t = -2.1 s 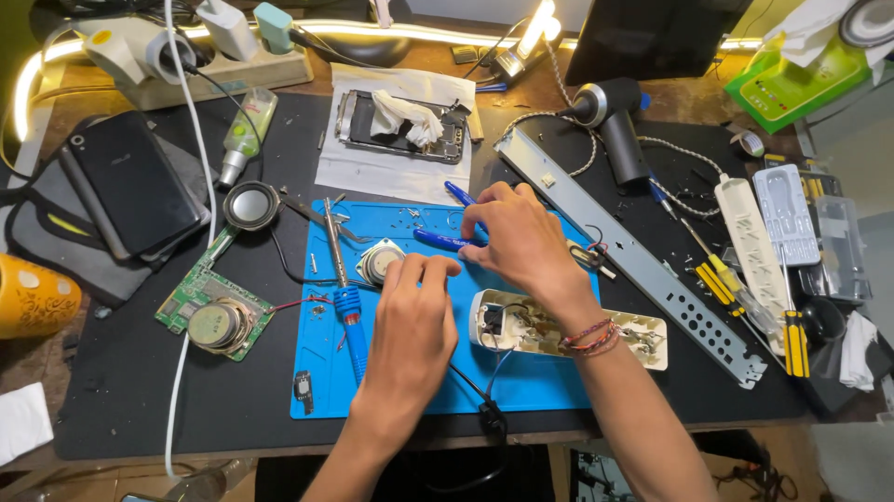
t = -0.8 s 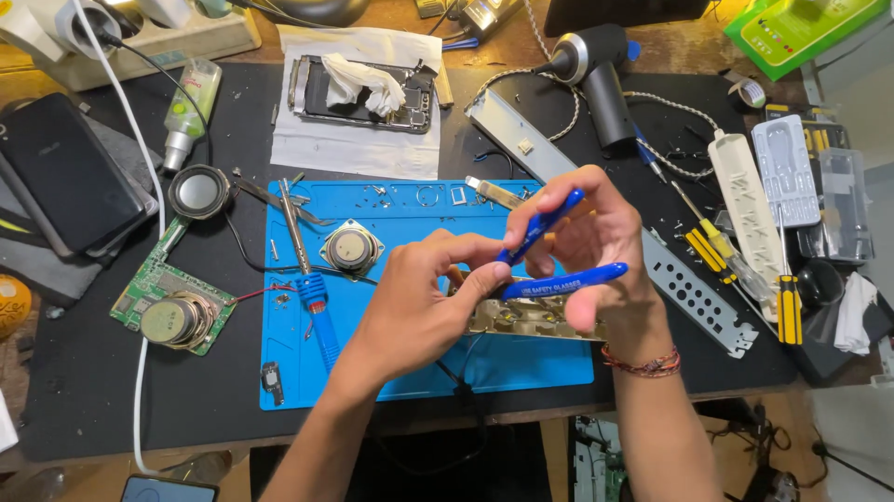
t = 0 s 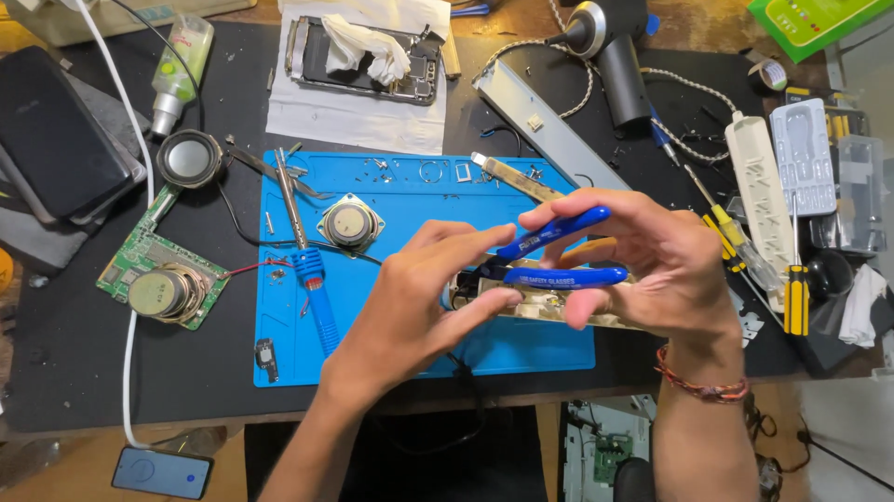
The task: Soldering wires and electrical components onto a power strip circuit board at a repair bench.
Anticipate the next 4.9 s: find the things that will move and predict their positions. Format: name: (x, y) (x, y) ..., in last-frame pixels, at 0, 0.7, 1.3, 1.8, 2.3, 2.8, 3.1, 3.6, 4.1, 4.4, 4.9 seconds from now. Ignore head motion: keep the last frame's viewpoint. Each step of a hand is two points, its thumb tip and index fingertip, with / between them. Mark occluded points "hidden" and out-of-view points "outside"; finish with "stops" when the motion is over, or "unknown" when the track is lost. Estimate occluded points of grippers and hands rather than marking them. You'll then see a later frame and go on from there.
blue-handled flush cutters: (542, 258) (520, 309) (506, 311) (503, 318) (514, 330) (513, 341) (516, 339) (521, 336) (519, 338) (525, 339) (533, 383)
open white power strip with switch and wiring: (550, 305) (549, 310) (539, 308) (541, 310) (548, 298) (547, 298) (549, 300) (551, 298) (558, 292) (557, 275) (558, 301)
left hand: (515, 302)/(509, 230) (458, 338)/(480, 262) (449, 342)/(470, 270) (446, 340)/(467, 275) (448, 341)/(469, 274) (447, 334)/(460, 289) (449, 339)/(461, 289) (445, 335)/(464, 291) (445, 308)/(470, 282) (473, 285)/(492, 274) (470, 319)/(488, 343)
right hand: (575, 325)/(562, 210) (533, 382)/(524, 275) (515, 369)/(509, 277) (512, 379)/(512, 291) (522, 394)/(540, 307) (511, 398)/(543, 330) (517, 395)/(547, 318) (530, 393)/(540, 312) (521, 382)/(536, 335) (525, 379)/(534, 353) (519, 407)/(528, 405)

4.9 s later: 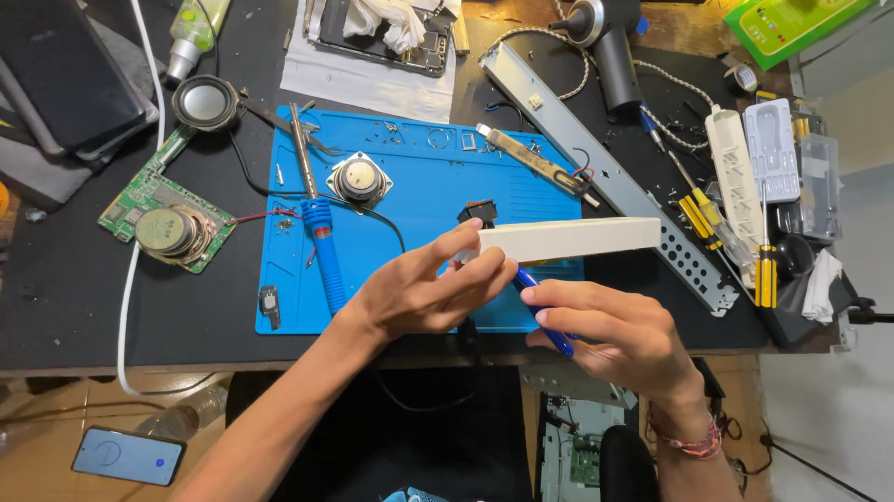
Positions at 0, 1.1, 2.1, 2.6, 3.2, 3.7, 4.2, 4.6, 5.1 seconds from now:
blue-handled flush cutters: (541, 305) (533, 299) (536, 295) (610, 216) (558, 135) stops
open white power strip with switch and wiring: (562, 241) (554, 246) (550, 242) (539, 225) stops
blue soldering iron: (316, 215) (316, 215) (316, 215) (316, 215) (316, 215) (316, 215) (315, 215) (323, 228) (507, 281)
left hand: (483, 246)/(499, 270) (480, 255)/(495, 263) (457, 242)/(490, 253) (453, 261)/(476, 202) (451, 267)/(474, 195) (421, 241)/(438, 181) (323, 256)/(285, 224) (320, 294)/(263, 268) (483, 384)/(439, 344)
right hand: (526, 331)/(537, 323) (540, 363)/(563, 341) (540, 355)/(558, 338) (605, 296)/(701, 225) (566, 174)/(625, 93) (567, 169)/(594, 107) (336, 254)/(318, 241) (330, 290)/(266, 280) (463, 369)/(457, 370)

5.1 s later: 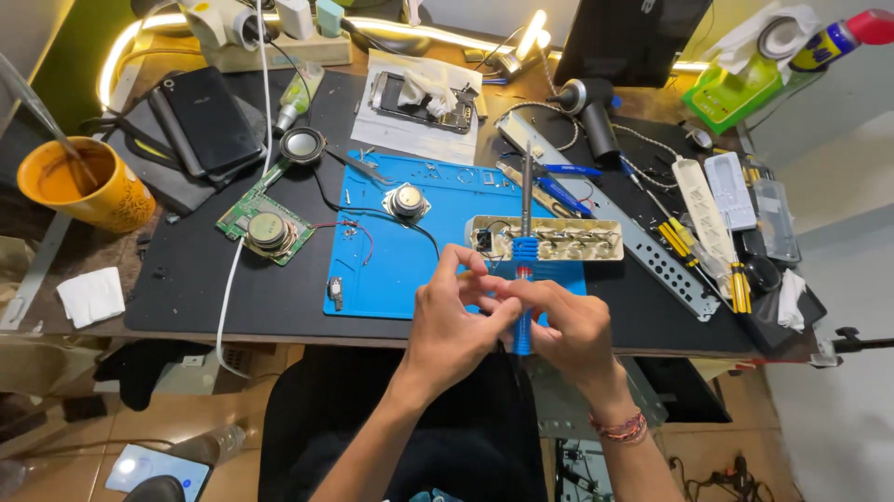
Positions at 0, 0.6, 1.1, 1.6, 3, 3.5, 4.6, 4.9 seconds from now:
blue soldering iron: (525, 251) (640, 285) (607, 297) (621, 258) (637, 253) (632, 251) (633, 248) (640, 249)
left hand: (512, 304)/(481, 276) (518, 306)/(476, 288) (499, 301)/(484, 279) (474, 264)/(481, 245) (509, 217)/(513, 220) (506, 210)/(508, 211) (510, 220)/(512, 219) (538, 225)/(546, 221)
right hand: (497, 298)/(495, 291) (716, 319)/(695, 297) (677, 306)/(649, 302) (675, 280)/(657, 271) (695, 281)/(673, 263) (691, 277)/(668, 258) (695, 274)/(673, 255) (701, 276)/(679, 255)

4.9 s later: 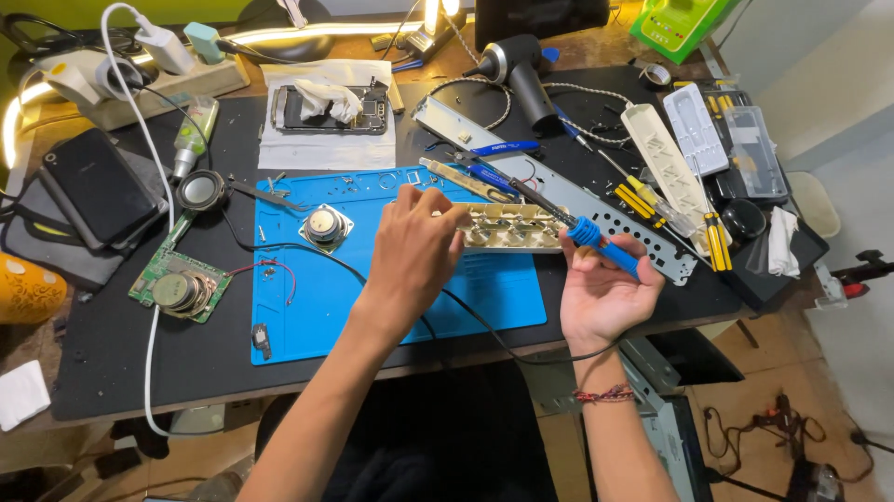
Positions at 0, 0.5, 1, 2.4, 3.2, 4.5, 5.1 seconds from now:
open white power strip with switch and wiring: (496, 227) (488, 226) (475, 224) (475, 222) (466, 210) (443, 209) (443, 209)
blue soldering iron: (585, 233) (586, 233) (583, 232) (583, 230) (581, 230) (511, 268) (514, 270)
left hand: (455, 235)/(462, 230) (454, 220)/(452, 227) (447, 220)/(444, 231) (446, 219)/(447, 224) (399, 202)/(411, 202) (385, 248)/(374, 228) (383, 256)/(374, 233)
right hand: (648, 259)/(618, 239) (647, 256)/(617, 236) (644, 254)/(613, 236) (644, 254)/(613, 235) (640, 246)/(611, 231) (563, 268)/(537, 266) (567, 267)/(541, 268)

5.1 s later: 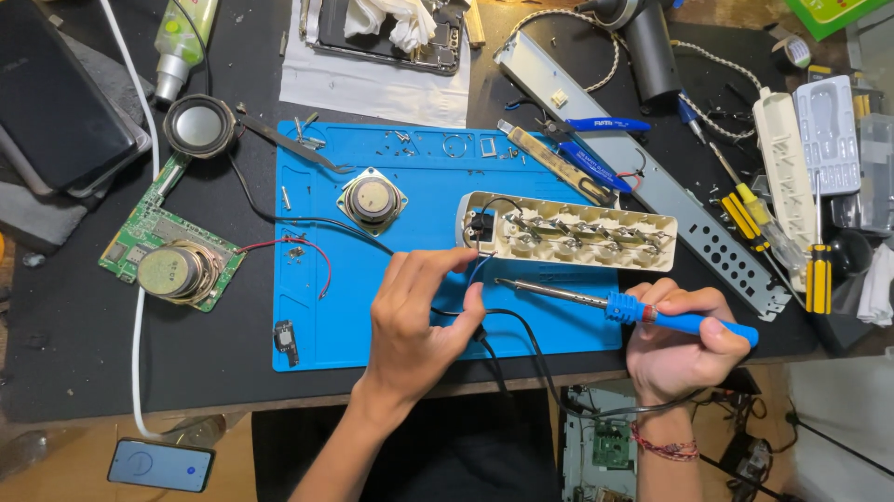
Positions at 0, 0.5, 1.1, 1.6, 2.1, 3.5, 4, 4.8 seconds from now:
left hand: (477, 281)/(475, 254) (474, 310)/(472, 301) (463, 302)/(462, 280) (463, 300)/(465, 281) (462, 299)/(465, 280) (465, 299)/(467, 283) stops

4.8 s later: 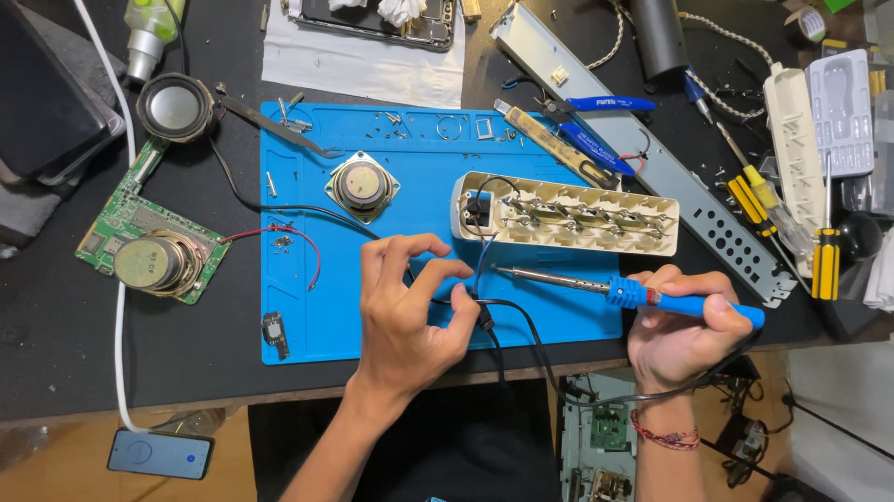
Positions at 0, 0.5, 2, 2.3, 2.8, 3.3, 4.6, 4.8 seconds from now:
left hand: (457, 286)/(466, 276) (469, 289)/(471, 272) (468, 289)/(470, 272) (467, 289)/(470, 272) (473, 293)/(472, 270) (501, 305)/(475, 263) stops

